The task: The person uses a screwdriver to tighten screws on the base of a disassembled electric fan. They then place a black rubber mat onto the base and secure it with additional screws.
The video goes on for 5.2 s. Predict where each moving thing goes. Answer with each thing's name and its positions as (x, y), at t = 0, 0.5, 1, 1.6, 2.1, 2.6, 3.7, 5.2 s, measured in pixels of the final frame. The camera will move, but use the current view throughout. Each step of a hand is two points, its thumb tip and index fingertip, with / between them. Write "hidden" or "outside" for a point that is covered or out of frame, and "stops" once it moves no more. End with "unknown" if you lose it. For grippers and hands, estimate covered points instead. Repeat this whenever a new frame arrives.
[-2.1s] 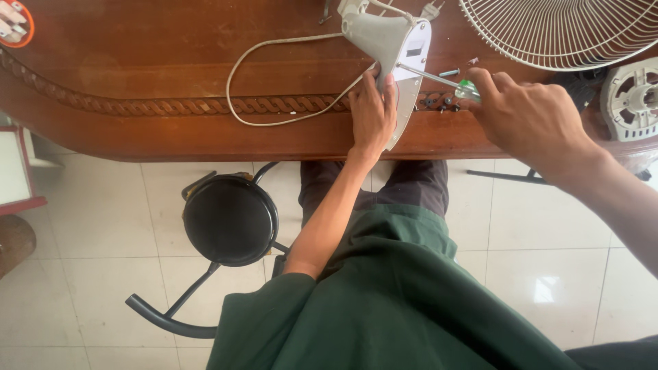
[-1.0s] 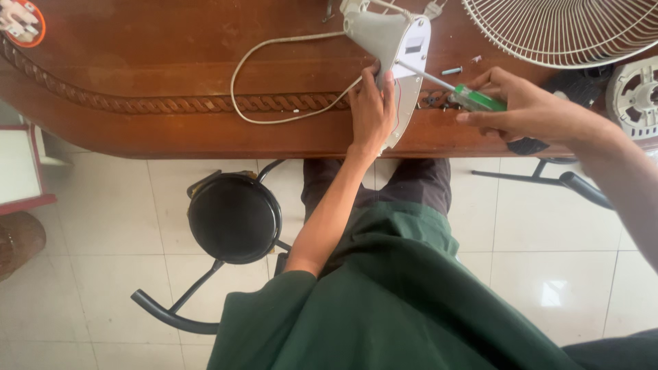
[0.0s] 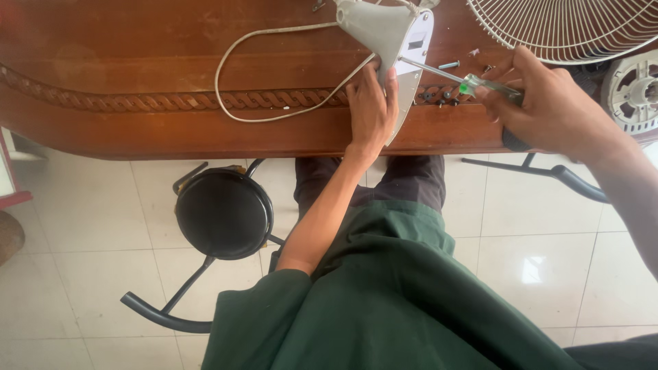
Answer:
left hand: (393, 73)/(383, 65) (394, 72)/(382, 63) (397, 72)/(381, 59) (398, 71)/(384, 61) (397, 70)/(378, 62) (379, 75)/(363, 71) (379, 75)/(358, 71) (385, 77)/(364, 75)
right hand: (487, 98)/(504, 84) (494, 79)/(490, 92) (486, 108)/(497, 77) (469, 101)/(482, 68) (474, 112)/(490, 84) (486, 114)/(496, 91) (475, 121)/(472, 92) (478, 104)/(498, 87)

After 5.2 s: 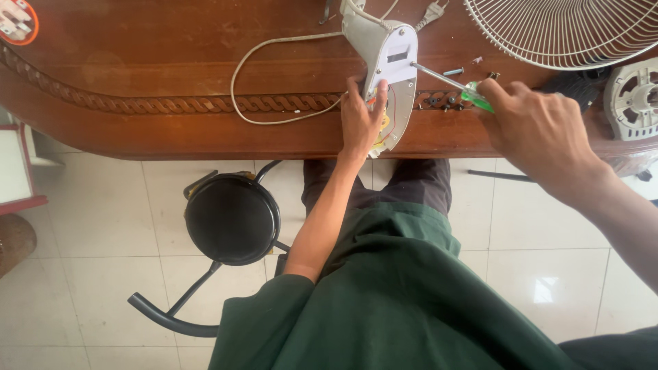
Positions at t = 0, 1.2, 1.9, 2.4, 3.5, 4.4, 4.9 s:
right hand: (477, 112)/(496, 96) (471, 135)/(474, 114) (493, 134)/(498, 116) (506, 143)/(504, 103) (521, 144)/(514, 111) (493, 146)/(516, 120) (527, 146)/(519, 112)

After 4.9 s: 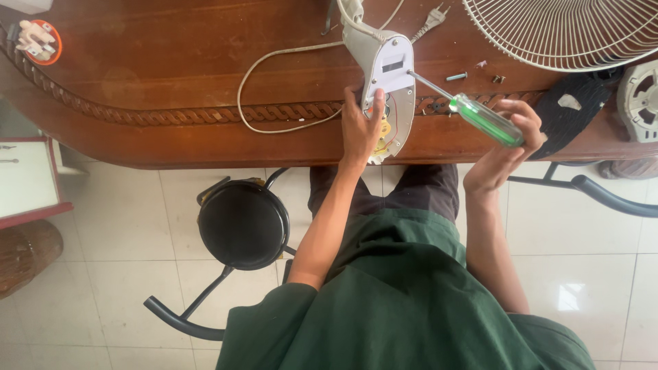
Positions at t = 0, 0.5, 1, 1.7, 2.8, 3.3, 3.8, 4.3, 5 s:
right hand: (522, 151)/(514, 117) (515, 149)/(520, 122) (503, 141)/(518, 131) (514, 152)/(507, 123) (499, 138)/(524, 121) (494, 129)/(530, 113) (489, 127)/(520, 116) (482, 127)/(507, 123) (506, 120)/(520, 117)

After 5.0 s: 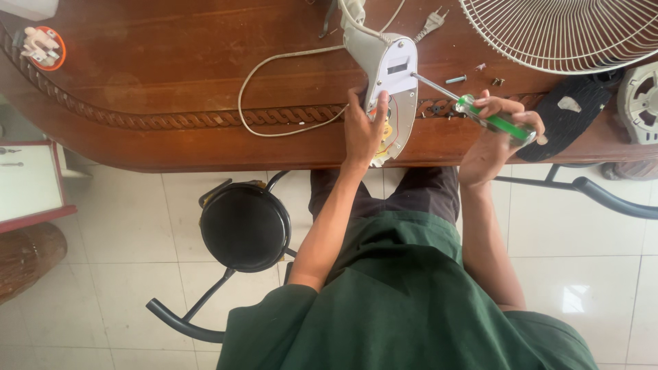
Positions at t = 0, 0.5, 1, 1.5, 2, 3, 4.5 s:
green-handled screwdriver: (468, 105) (470, 103) (472, 102) (473, 99) (471, 100) (474, 98) (475, 93)
right hand: (504, 121)/(517, 118) (488, 118)/(517, 112) (494, 120)/(533, 112) (521, 125)/(538, 110) (513, 114)/(537, 111) (497, 110)/(521, 101) (487, 110)/(504, 80)

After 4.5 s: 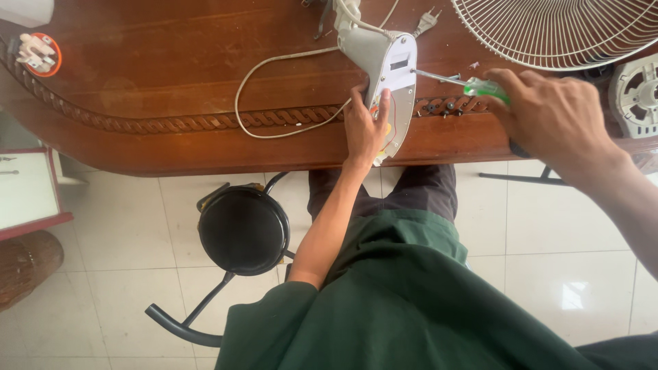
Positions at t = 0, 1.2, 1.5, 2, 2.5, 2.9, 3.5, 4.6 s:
green-handled screwdriver: (472, 87) (471, 96) (475, 93) (476, 98) (479, 72) (470, 74) (470, 75) (478, 68)
right hand: (484, 104)/(501, 75) (487, 119)/(505, 96) (486, 98)/(497, 90) (491, 99)/(493, 100) (491, 97)/(496, 68) (483, 100)/(488, 73) (480, 101)/(479, 71) (499, 98)/(503, 66)

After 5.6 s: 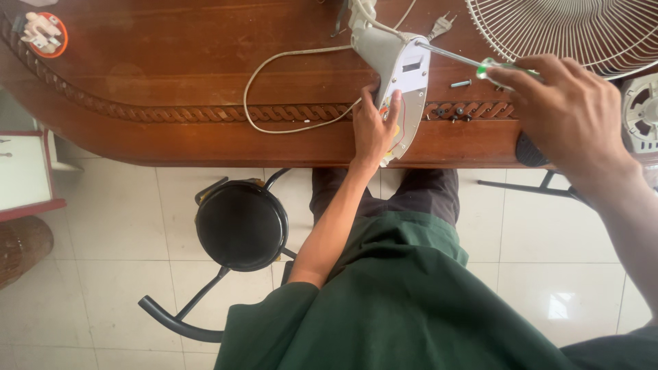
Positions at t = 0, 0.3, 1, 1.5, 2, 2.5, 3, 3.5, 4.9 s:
green-handled screwdriver: (485, 69) (474, 71) (473, 73) (465, 73) (469, 73) (477, 59) (476, 72) (477, 71) (470, 70)
right hand: (503, 93)/(495, 70) (486, 100)/(486, 70) (480, 102)/(511, 72) (474, 93)/(498, 74) (463, 95)/(499, 65) (480, 77)/(503, 58) (477, 87)/(509, 66) (488, 93)/(507, 72) (473, 90)/(497, 58)

